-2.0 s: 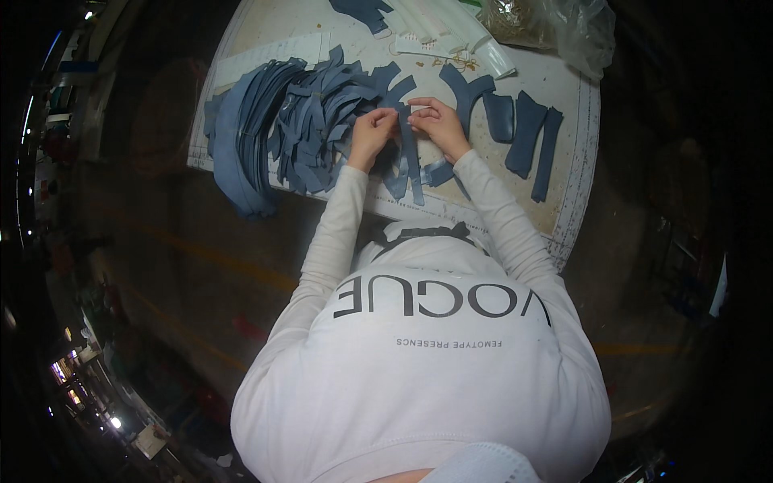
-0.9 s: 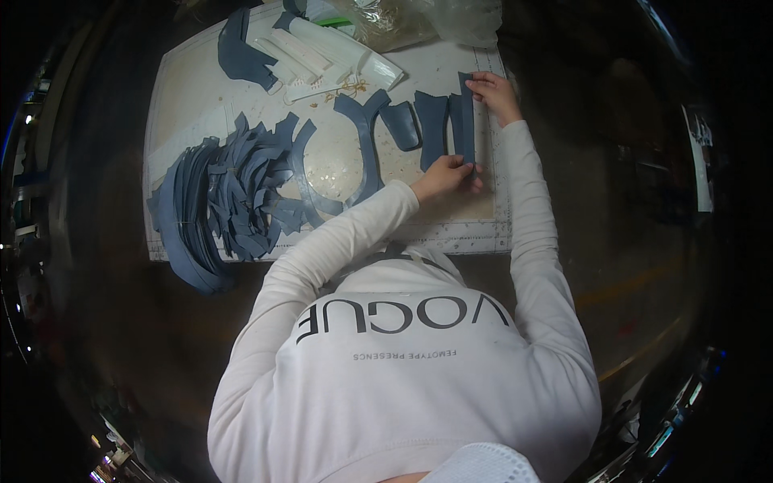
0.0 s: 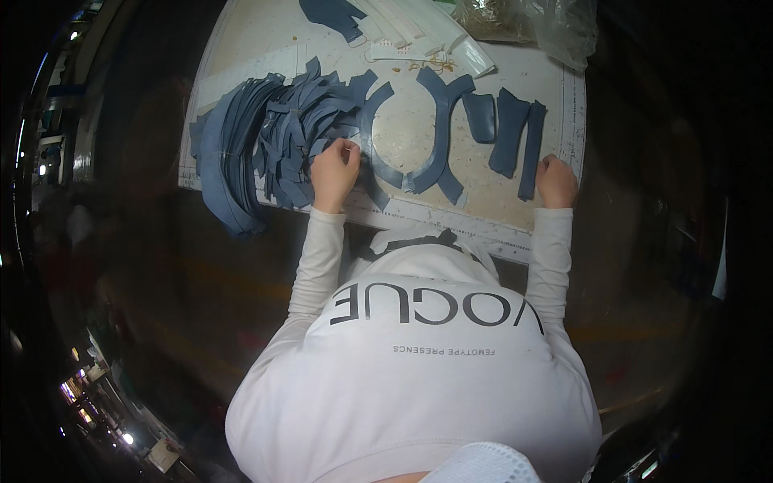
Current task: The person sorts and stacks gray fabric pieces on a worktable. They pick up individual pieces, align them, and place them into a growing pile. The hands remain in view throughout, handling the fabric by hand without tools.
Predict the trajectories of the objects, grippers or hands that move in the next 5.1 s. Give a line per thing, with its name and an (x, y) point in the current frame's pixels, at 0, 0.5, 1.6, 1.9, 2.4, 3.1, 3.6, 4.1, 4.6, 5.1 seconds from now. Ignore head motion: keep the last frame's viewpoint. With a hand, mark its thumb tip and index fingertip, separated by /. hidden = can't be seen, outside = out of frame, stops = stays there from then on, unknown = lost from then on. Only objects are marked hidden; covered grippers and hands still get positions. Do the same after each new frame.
forked gray fabric piece: (366, 133) (365, 138) (407, 131) (428, 139) (466, 139) (452, 160) (370, 128) (384, 135) (390, 141) (397, 145)
forked gray fabric piece: (360, 92) (365, 134) (387, 147) (385, 157) (414, 155) (368, 127) (369, 163) (378, 156) (372, 141) (390, 142)
left hand: (360, 149)/(350, 146) (372, 169)/(359, 169) (373, 166)/(368, 170) (368, 183)/(362, 186) (404, 168)/(407, 160) (404, 139)/(398, 119) (364, 160)/(370, 159) (391, 160)/(373, 159) (368, 145)/(370, 151) (385, 156)/(390, 155)
right hand: (543, 164)/(545, 162) (388, 180)/(394, 163) (425, 76)/(428, 61) (481, 85)/(485, 71) (517, 99)/(518, 85) (484, 150)/(484, 138) (383, 83)/(380, 74) (399, 163)/(395, 147) (398, 152)/(394, 144) (400, 142)/(397, 121)

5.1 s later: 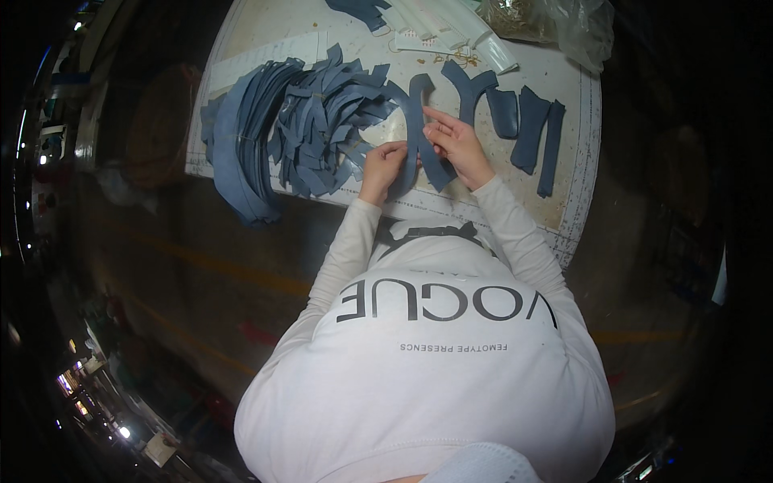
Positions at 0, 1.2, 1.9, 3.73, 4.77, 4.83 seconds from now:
forked gray fabric piece: (424, 135) (473, 117) stops
forked gray fabric piece: (412, 133) (464, 118) (462, 123) hidden hidden hidden
small gray fabric panel: hidden hidden hidden (294, 88) (397, 120) (398, 118)
flared gray fabric panel: hidden hidden hidden (268, 81) (380, 117) (381, 118)
narrow gray fabric strip: hidden hidden hidden (268, 45) (398, 76) (398, 76)
forked gray fabric piece: hidden hidden hidden (240, 79) (396, 155) (396, 155)
left hand: (406, 146)/(410, 146) (463, 130)/(460, 118) (445, 142)/(445, 137) (244, 65)/(271, 58) (394, 142)/(385, 140) (398, 140)/(386, 134)
right hand: (426, 132)/(422, 111) (470, 101)/(472, 88) (477, 156)/(478, 145) (400, 169)/(411, 163) (413, 129)/(406, 106) (420, 115)/(414, 93)

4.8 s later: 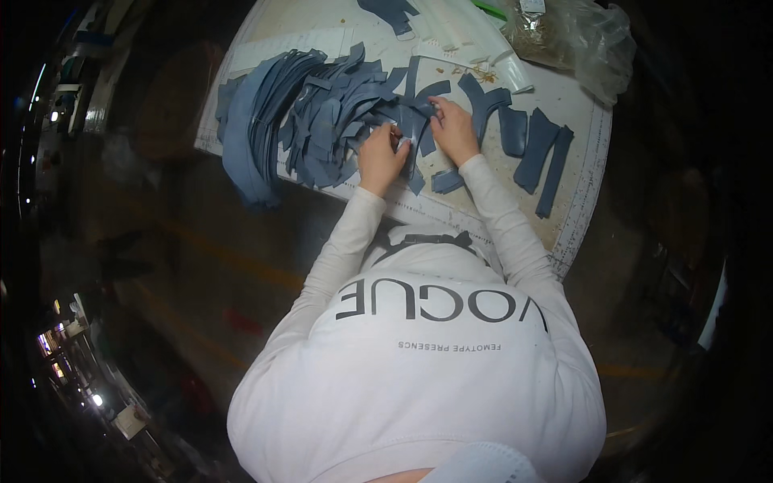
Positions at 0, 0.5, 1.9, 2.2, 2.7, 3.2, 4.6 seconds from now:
small gray fabric panel: (411, 121) (410, 122) (407, 121) (398, 117) (390, 112) (356, 111) (452, 142)
flared gray fabric panel: (394, 118) (403, 122) (375, 150) (360, 143) (342, 127) (359, 131) (421, 142)
left hand: (407, 142)/(397, 134) (411, 131)/(415, 127) (374, 147)/(386, 135) (356, 137)/(370, 130) (347, 125)/(356, 116) (367, 125)/(368, 109) (419, 132)/(439, 133)
right hand: (432, 120)/(429, 99) (430, 129)/(429, 118) (409, 119)/(411, 100) (409, 121)/(410, 110) (401, 93)/(402, 82) (416, 99)/(416, 89) (488, 127)/(485, 115)

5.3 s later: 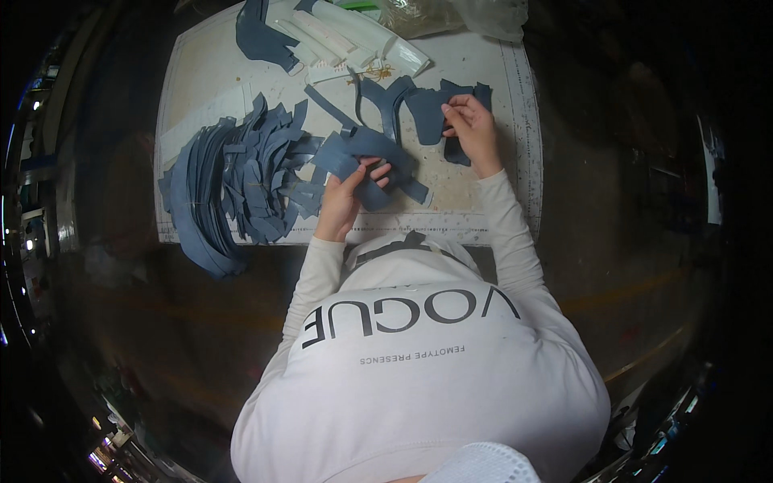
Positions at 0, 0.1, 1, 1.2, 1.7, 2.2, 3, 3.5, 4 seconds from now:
flared gray fabric panel: (360, 159) (352, 165) (314, 182) (323, 184) (347, 168) (367, 142) (457, 108) (455, 122) (455, 122)
forked gray fabric piece: (287, 196) (287, 196) (287, 196) (329, 157) (328, 159) (327, 160) (327, 160) (326, 158) (314, 186)
left hand: (362, 164)/(370, 153) (359, 164)/(365, 152) (322, 180)/(325, 165) (311, 174)/(323, 155) (302, 156)/(352, 138) (351, 134)/(380, 125) (311, 166)/(311, 159) (332, 165)/(319, 157) (316, 158)/(313, 141)
right hand: (442, 109)/(444, 106) (452, 98)/(454, 94) (389, 145)/(379, 123) (386, 134)/(380, 124) (366, 158)/(358, 142) (395, 152)/(391, 135) (430, 123)/(430, 110) (352, 151)/(339, 137) (335, 171)/(313, 156)

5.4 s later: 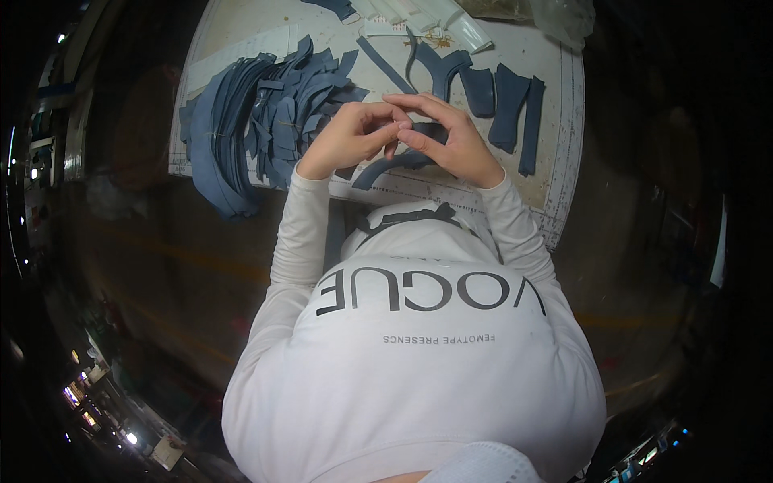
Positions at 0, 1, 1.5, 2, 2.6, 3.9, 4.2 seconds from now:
narrow gray fabric strip: (409, 60) (410, 69) (375, 125) (379, 160) (365, 148) (396, 118) (409, 114)
narrow gray fabric strip: (385, 66) (385, 66) (385, 66) (377, 69) (421, 136) (401, 113) (416, 110)
left hand: (401, 126)/(402, 133) (324, 113)/(320, 113) (382, 110)/(390, 116) (366, 126)/(364, 124) (371, 119)/(364, 106) (394, 87)/(410, 92) (413, 85)/(426, 92)
right hand: (408, 132)/(399, 102) (425, 102)/(425, 89) (397, 160)/(396, 155) (394, 95)/(394, 84) (431, 135)/(423, 121) (409, 86)/(411, 70) (422, 85)/(429, 77)

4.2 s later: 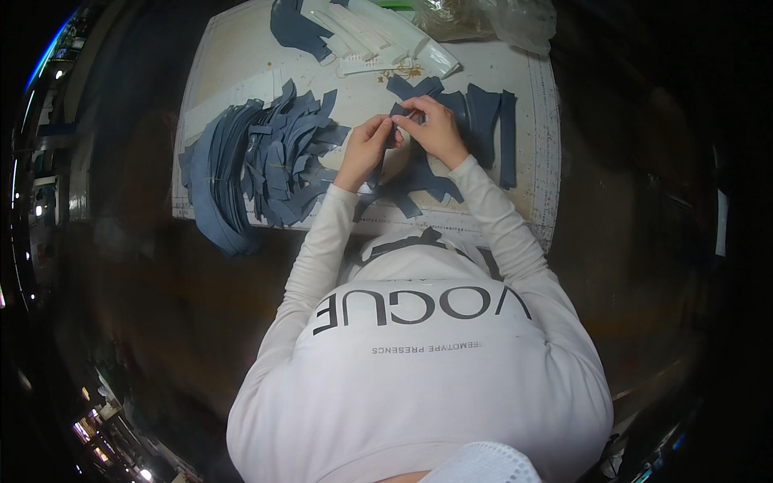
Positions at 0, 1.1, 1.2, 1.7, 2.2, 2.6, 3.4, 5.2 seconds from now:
narrow gray fabric strip: (384, 147) (510, 141) stops
narrow gray fabric strip: (388, 142) (510, 141) stops
forked gray fabric piece: (396, 191) (396, 191) (396, 191) (396, 191) (357, 191) (348, 190) (383, 187) (419, 135)
left hand: (388, 118)/(401, 123) (477, 170)/(482, 176) (434, 146)/(443, 148) (301, 161)/(307, 157) (303, 191)/(297, 187) (318, 200)/(307, 188) (361, 184)/(352, 173) (399, 122)/(398, 119)
right hand: (397, 117)/(403, 108) (507, 101)/(510, 90) (511, 112)/(520, 96) (506, 159)/(512, 131) (418, 195)/(422, 180) (407, 203)/(407, 193) (430, 175)/(429, 172) (434, 149)/(430, 129)

